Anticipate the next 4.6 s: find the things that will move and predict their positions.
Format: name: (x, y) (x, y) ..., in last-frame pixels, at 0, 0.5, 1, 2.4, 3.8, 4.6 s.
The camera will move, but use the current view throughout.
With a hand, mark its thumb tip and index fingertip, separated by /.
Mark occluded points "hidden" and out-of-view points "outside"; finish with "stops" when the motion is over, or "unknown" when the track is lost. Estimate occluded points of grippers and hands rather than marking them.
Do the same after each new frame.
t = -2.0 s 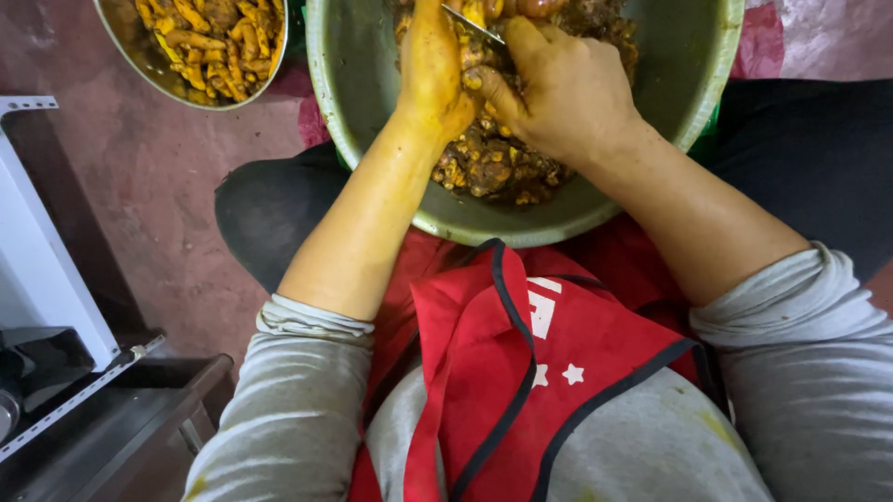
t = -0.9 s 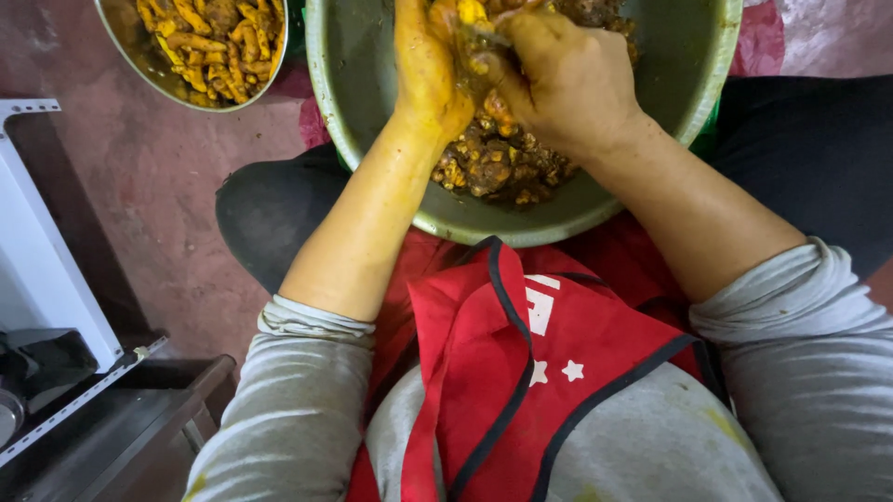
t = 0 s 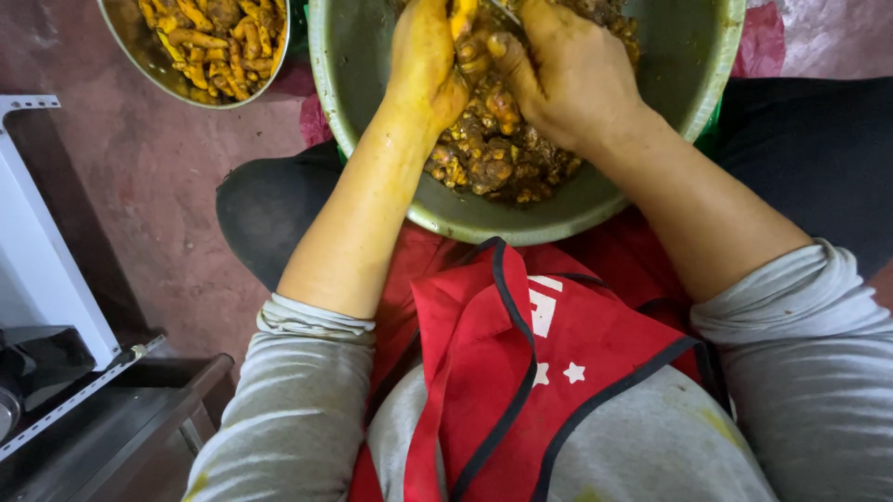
small metal knife: (504, 13) (500, 15) (497, 17) hidden (497, 15) (488, 22)
yellow turmeric root piece: (462, 18) (485, 25) (484, 37) (479, 19) (475, 28) (473, 34)
left hand: outside outside/(486, 27) outside/(461, 19) outside outside/(472, 8) outside/(469, 8)
right hand: (497, 46)/(524, 37) (530, 15)/(553, 28) (510, 39)/(531, 41) (534, 11)/(549, 22) (476, 59)/(523, 32) (476, 62)/(517, 41)

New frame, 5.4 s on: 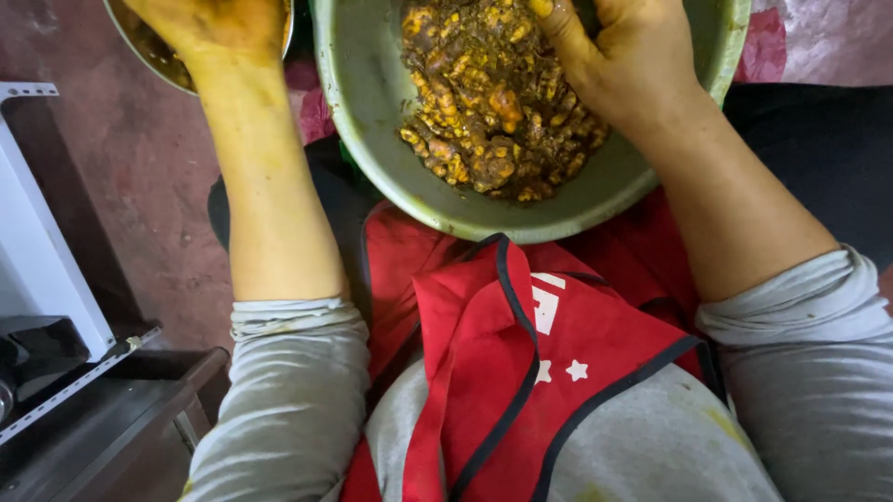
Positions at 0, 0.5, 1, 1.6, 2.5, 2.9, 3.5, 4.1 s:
small metal knife: hidden hidden hidden hidden (505, 15) (475, 37) (474, 53) hidden
orange-brown turmeric root piece: hidden hidden (497, 26) (489, 29) (479, 25) (469, 16) stops
right hand: outside/(577, 26) (530, 32)/(559, 2) (503, 75)/(551, 23) (501, 56)/(528, 18) (495, 44)/(528, 43) (482, 71)/(512, 66) (477, 79)/(510, 67) (487, 70)/(517, 64)

